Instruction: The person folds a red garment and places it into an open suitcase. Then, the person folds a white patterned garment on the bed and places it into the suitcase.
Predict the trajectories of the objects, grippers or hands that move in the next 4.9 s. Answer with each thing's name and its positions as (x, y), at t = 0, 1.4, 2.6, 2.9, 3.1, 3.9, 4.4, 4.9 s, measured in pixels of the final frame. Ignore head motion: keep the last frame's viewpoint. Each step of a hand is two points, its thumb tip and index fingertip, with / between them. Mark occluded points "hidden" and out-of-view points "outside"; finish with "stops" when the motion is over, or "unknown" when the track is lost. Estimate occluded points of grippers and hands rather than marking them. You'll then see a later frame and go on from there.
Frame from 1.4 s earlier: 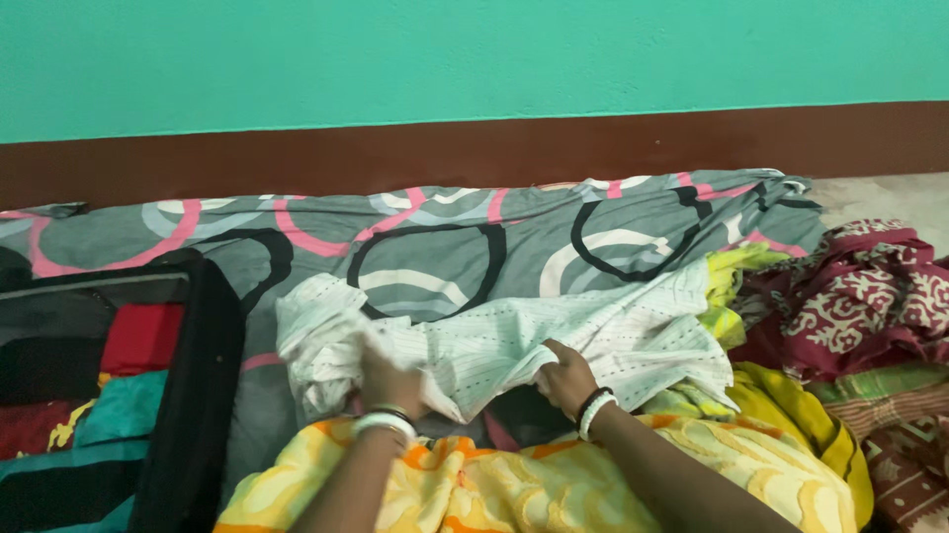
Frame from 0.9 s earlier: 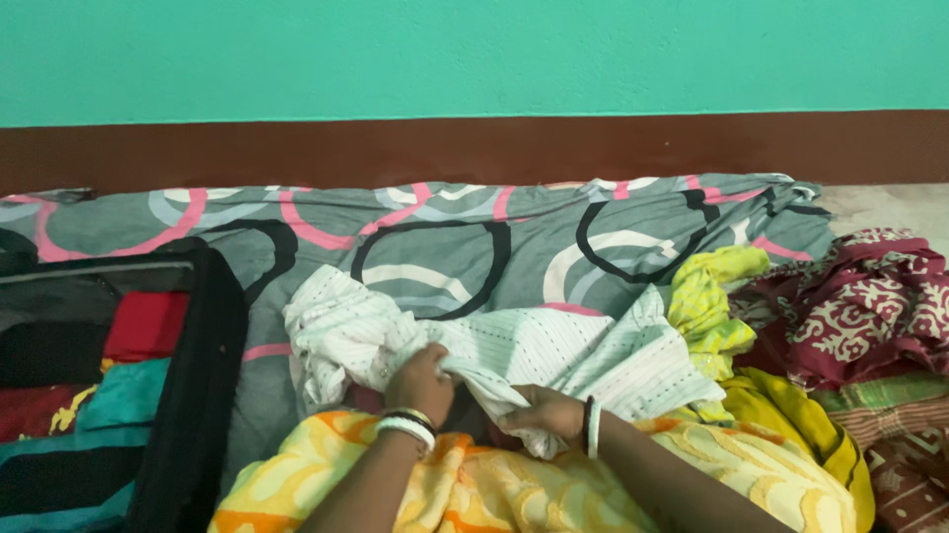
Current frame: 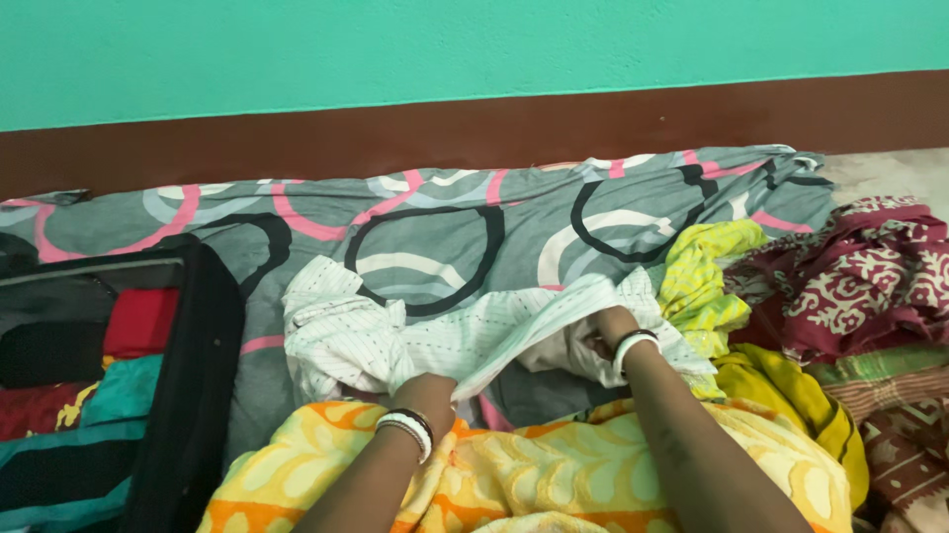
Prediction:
white patterned shirt: (482, 338) (370, 347) (516, 232) (508, 234) (528, 169) (540, 148) (521, 196) (515, 203)
left hand: (454, 403)/(453, 396) (551, 439)/(550, 422) (325, 98)/(276, 28) (329, 106)/(257, 88) outside (319, 17)/outside outside outside
right hand: (590, 312)/(581, 315) (585, 350)/(585, 333) (704, 69)/(724, 20) (755, 4)/outside outside outside outside outside

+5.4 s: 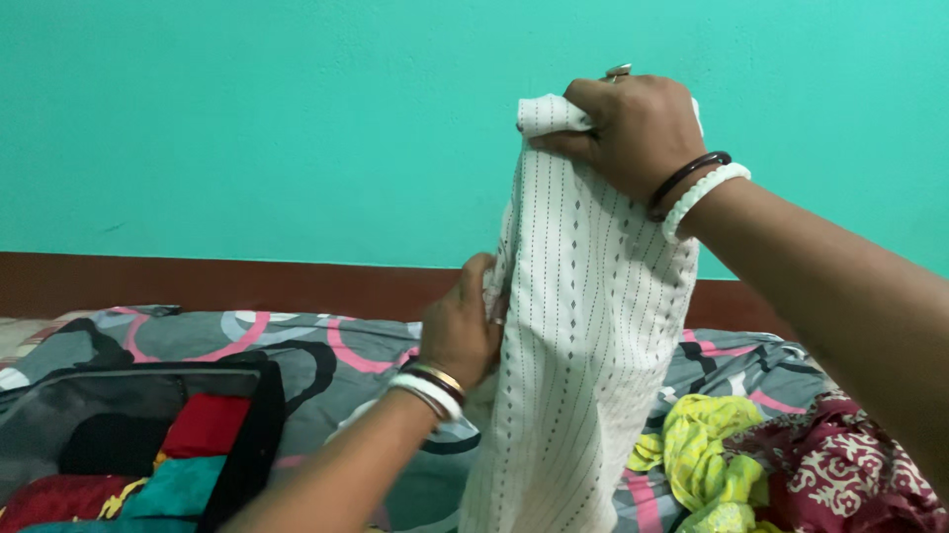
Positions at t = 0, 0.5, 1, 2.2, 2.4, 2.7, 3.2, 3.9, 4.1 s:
white patterned shirt: (578, 318) (612, 323) (574, 305) (486, 417) (484, 417) (484, 406) (485, 407) (473, 414) (476, 419)
left hand: (502, 301)/(487, 253) (609, 379)/(611, 337) (527, 366)/(525, 337) (371, 452)/(374, 453) (365, 426)/(364, 426) (476, 399)/(481, 380) (481, 414)/(469, 380) (506, 418)/(510, 393) (502, 417)/(507, 393)
right hand: (537, 143)/(585, 124) (524, 146)/(564, 121) (580, 138)/(604, 107) (688, 494)/(663, 477) (663, 420)/(667, 423) (547, 375)/(552, 361) (501, 424)/(511, 389) stops

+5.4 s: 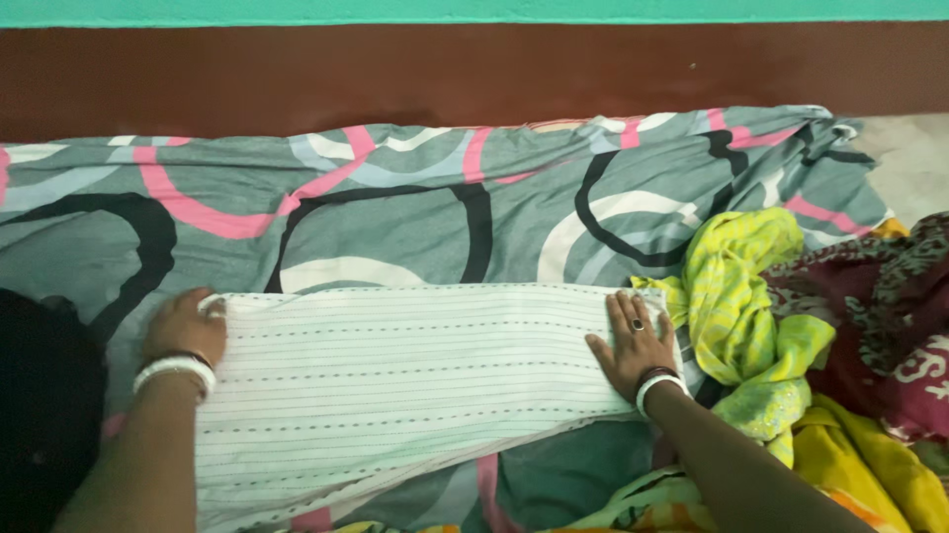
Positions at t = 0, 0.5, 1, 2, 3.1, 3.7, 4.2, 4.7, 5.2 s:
left hand: (224, 303)/(205, 288) (167, 303)/(143, 297) (400, 372)/(387, 340) (396, 374)/(380, 326) (398, 377)/(382, 328) (395, 378)/(380, 330) stops
right hand: (590, 337)/(613, 295) (591, 336)/(612, 292) (585, 338)/(606, 295) (609, 320)/(631, 289) (462, 324)/(480, 276) (633, 309)/(664, 285) (463, 368)/(467, 312) (491, 330)/(513, 279) (606, 297)/(634, 266)

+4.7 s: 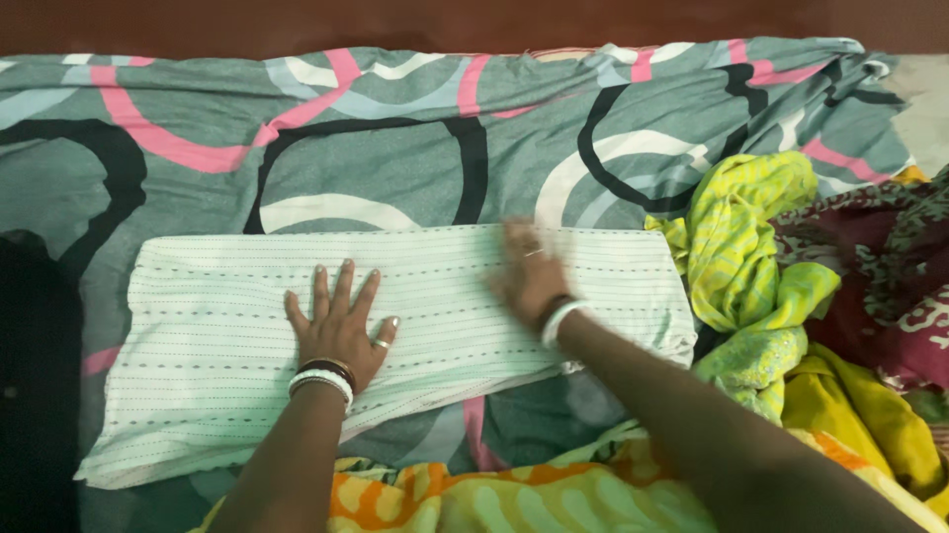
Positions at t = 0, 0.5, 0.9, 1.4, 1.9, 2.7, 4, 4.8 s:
white patterned shirt: (403, 326) (401, 319) (400, 319) (402, 319) (402, 320) (396, 323) (389, 329) (379, 332)
left hand: (392, 323)/(375, 273) (385, 320)/(369, 271) (390, 319)/(374, 271) (388, 318)/(372, 270) (388, 318)/(372, 270) (384, 321)/(368, 271) (380, 328)/(366, 277) (479, 325)/(475, 270)
right hand: (488, 277)/(511, 227) (605, 247)/(634, 216) (408, 339)/(411, 273) (625, 240)/(653, 219) (432, 320)/(435, 266) (421, 334)/(425, 279) (505, 281)/(501, 234) (551, 276)/(568, 239)

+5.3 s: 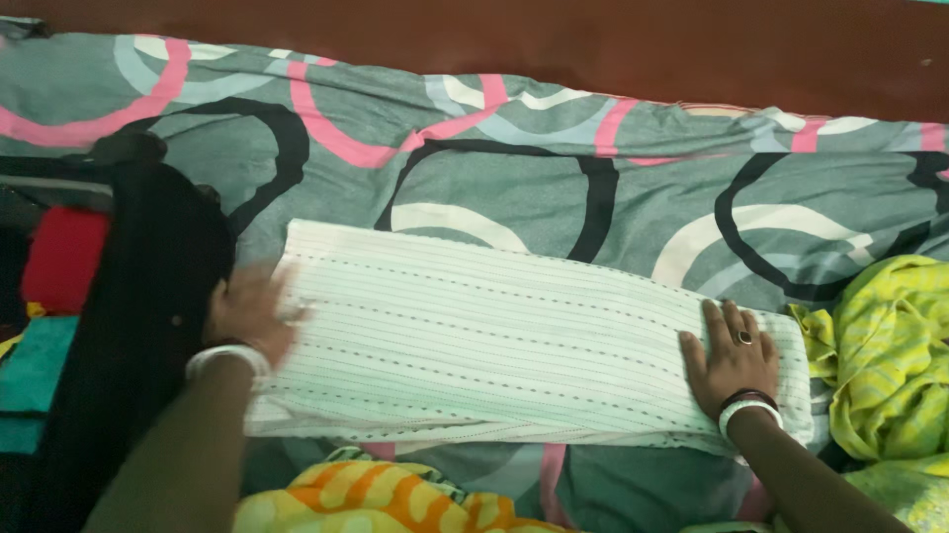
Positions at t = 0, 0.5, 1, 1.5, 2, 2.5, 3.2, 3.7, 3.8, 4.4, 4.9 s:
left hand: (310, 312)/(293, 269) (629, 356)/(620, 298) (293, 284)/(256, 249) (539, 344)/(532, 290) (435, 259)/(408, 216) (400, 277)/(374, 240) (488, 425)/(528, 366) (282, 343)/(297, 317) (283, 284)/(292, 266) (303, 257)/(303, 225) (369, 369)/(405, 309)

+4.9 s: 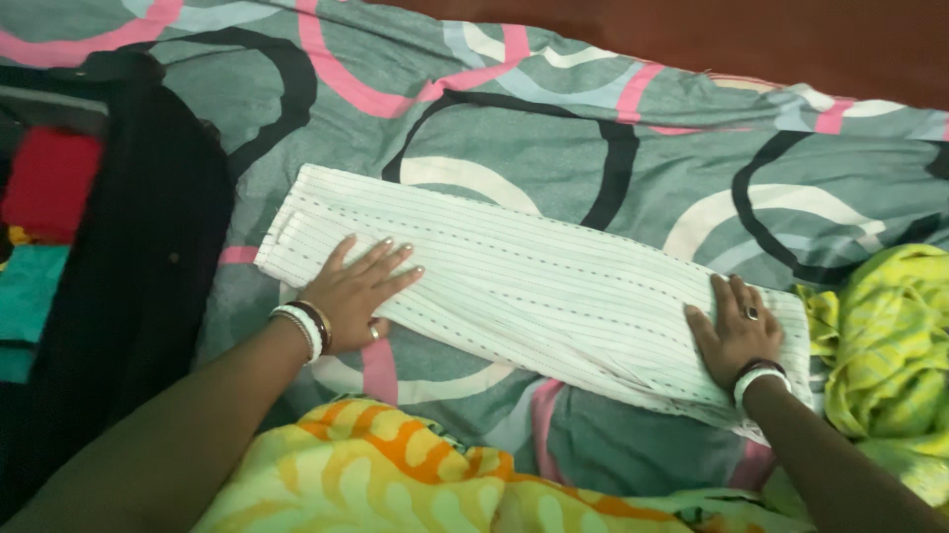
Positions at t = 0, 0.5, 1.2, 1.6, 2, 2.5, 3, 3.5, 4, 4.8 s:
white patterned shirt: (534, 296) (536, 296) (537, 332) (521, 325) (496, 324) (526, 332) (522, 326) (515, 329) (509, 334) (518, 335)
left hand: (382, 325)/(421, 267) (355, 275)/(389, 250) (319, 221)/(316, 214) (526, 315)/(531, 256) (366, 287)/(352, 230) (378, 292)/(366, 235) (384, 290)/(370, 234) (490, 323)/(475, 264) (401, 281)/(371, 232) (407, 285)/(378, 236)
right hand: (691, 312)/(717, 277) (743, 399)/(704, 343) (743, 294)/(746, 263) (532, 318)/(544, 261) (743, 322)/(771, 290) (457, 355)/(469, 290) (717, 297)/(748, 269) (610, 326)/(622, 283) (495, 354)/(512, 295) (478, 414)/(479, 343)

